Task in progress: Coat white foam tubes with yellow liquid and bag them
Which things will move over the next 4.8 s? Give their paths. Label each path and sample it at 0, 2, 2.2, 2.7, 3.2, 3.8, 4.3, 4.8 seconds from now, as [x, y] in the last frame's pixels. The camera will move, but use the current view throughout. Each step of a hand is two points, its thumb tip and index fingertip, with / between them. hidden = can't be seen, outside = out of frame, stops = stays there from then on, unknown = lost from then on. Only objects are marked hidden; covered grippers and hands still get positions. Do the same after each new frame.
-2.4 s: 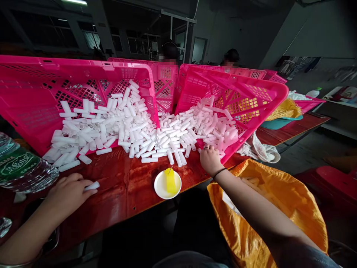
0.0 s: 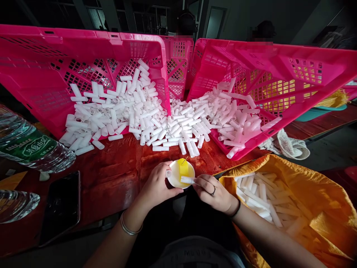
thin wooden stick: [182, 162] [182, 162] [182, 162] [181, 164] [185, 165] [191, 174] [194, 178] [189, 171]
left hand: [180, 190]/[173, 169] [173, 192]/[166, 160] [176, 191]/[167, 157] stops

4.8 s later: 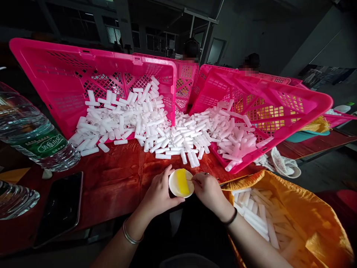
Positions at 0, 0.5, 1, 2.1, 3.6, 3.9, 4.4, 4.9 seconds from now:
thin wooden stick: [190, 180] [190, 174] [189, 174] [185, 172] stops
left hand: [180, 199]/[172, 166] [181, 200]/[173, 166] [181, 201]/[173, 166] [159, 184]/[151, 159] [181, 204]/[177, 174] [181, 203]/[177, 174] [180, 202]/[176, 174] [179, 201]/[176, 175]
right hand: [199, 180]/[194, 183] [198, 172]/[194, 177] [197, 170]/[194, 175] [177, 161]/[179, 162] [193, 180]/[187, 171] [194, 181]/[187, 179] [193, 179]/[190, 174] [194, 178]/[191, 177]

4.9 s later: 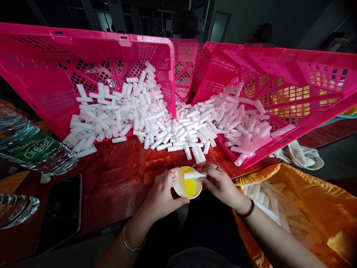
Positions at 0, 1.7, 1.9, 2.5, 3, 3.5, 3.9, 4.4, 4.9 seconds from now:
short white tube: hidden hidden hidden [173, 181] [175, 179] [176, 178] [181, 186] hidden hidden
white foam tube: hidden hidden [194, 137] [193, 178] [193, 178] [193, 180] [201, 185] hidden hidden
left hand: [184, 201]/[179, 174] [101, 149]/[98, 148] unknown
right hand: [200, 177]/[196, 175] [195, 140]/[196, 145] [189, 138]/[190, 140] [201, 183]/[192, 176] [199, 180]/[194, 174] [204, 185]/[197, 183] [204, 190]/[199, 184] [257, 202]/[252, 202] [196, 153]/[197, 155]

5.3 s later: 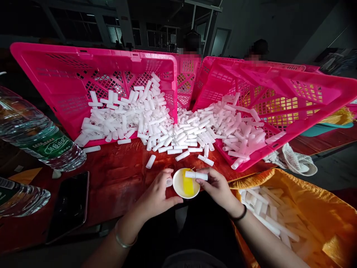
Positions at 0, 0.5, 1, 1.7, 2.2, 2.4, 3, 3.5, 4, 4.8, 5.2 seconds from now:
short white tube: [168, 182] [176, 178] [175, 178] [175, 177] [175, 178] [172, 175] [201, 207] hidden hidden hidden hidden
white foam tube: [196, 176] [192, 180] [193, 181] [193, 181] [192, 182] [193, 180] [211, 205] hidden hidden hidden hidden
short white tube: [151, 162] [151, 162] [151, 162] [151, 162] [151, 162] [151, 162] [151, 162] [155, 160] [162, 181] [176, 180] [175, 180]
white foam tube: [206, 160] [206, 160] [206, 160] [206, 160] [206, 160] [206, 160] [206, 160] [206, 160] [195, 181] [192, 183] [193, 184]
left hand: [179, 197]/[173, 176] [185, 201]/[181, 171] [185, 200]/[181, 171] [185, 200]/[180, 171] [185, 199]/[179, 176] [178, 185]/[175, 177] [209, 211]/[205, 217] [155, 159]/[151, 153] [165, 186]/[166, 177] [186, 201]/[181, 172] [185, 200]/[181, 172]
right hand: [199, 181]/[198, 176] [201, 185]/[193, 182] [201, 184]/[194, 177] [199, 182]/[194, 174] [201, 188]/[194, 185] [202, 185]/[198, 183] [209, 194]/[213, 208] [222, 168]/[220, 169] [204, 185]/[196, 177] [200, 186]/[196, 181] [201, 188]/[197, 186]

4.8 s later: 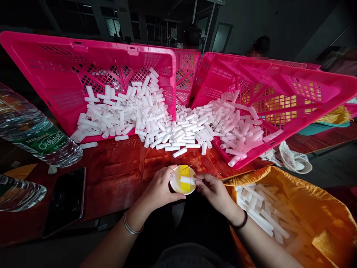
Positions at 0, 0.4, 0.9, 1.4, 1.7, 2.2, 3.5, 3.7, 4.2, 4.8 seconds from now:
short white tube: [172, 176] [172, 176] [175, 180] [183, 188] [193, 202] hidden hidden hidden hidden hidden
white foam tube: [189, 180] [189, 181] [193, 180] [196, 187] [203, 198] hidden hidden hidden hidden hidden
short white tube: [89, 145] [89, 145] [89, 145] [89, 145] [89, 145] [89, 145] [152, 179] [147, 180] [164, 179] [171, 176]
white foam tube: hidden hidden hidden hidden hidden hidden [190, 176] [189, 179] [192, 182] [191, 183]
left hand: [182, 197]/[178, 168] [181, 197]/[178, 169] [174, 184]/[177, 176] [180, 190]/[183, 184] [202, 207]/[199, 210] [140, 190]/[142, 178] [155, 183]/[157, 176] [152, 180]/[151, 178] [173, 189]/[170, 178] [181, 197]/[178, 170]
right hand: [196, 183]/[192, 178] [197, 185]/[193, 183] [199, 183]/[198, 179] [195, 187]/[194, 184] [204, 183]/[209, 200] [250, 181]/[254, 175] [195, 183]/[189, 170] [197, 185]/[188, 180] [198, 188]/[193, 179] [198, 189]/[193, 183]

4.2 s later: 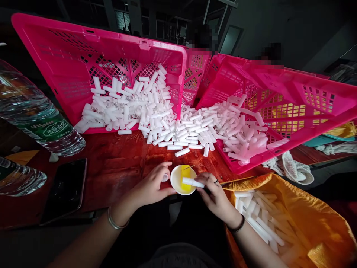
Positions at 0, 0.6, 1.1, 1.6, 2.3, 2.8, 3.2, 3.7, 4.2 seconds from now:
short white tube: [165, 176] [173, 174] [174, 174] [174, 173] [198, 189] [220, 245] hidden hidden hidden
short white tube: [124, 132] [124, 132] [124, 132] [124, 132] [124, 132] [124, 132] [126, 139] [128, 149] [167, 176]
white foam tube: [206, 150] [206, 150] [206, 150] [206, 150] [206, 150] [206, 150] [206, 150] [209, 155] [190, 171]
left hand: [173, 187]/[171, 176] [180, 196]/[180, 169] [180, 194]/[180, 168] [178, 190]/[175, 173] [185, 187]/[186, 181] [235, 255]/[223, 257] [125, 141]/[127, 136] [127, 151]/[129, 148] [178, 197]/[173, 174]
right hand: [199, 188]/[194, 179] [199, 189]/[194, 183] [200, 189]/[194, 185] [200, 189]/[195, 187] [199, 180]/[198, 183] [222, 219]/[224, 236] unknown

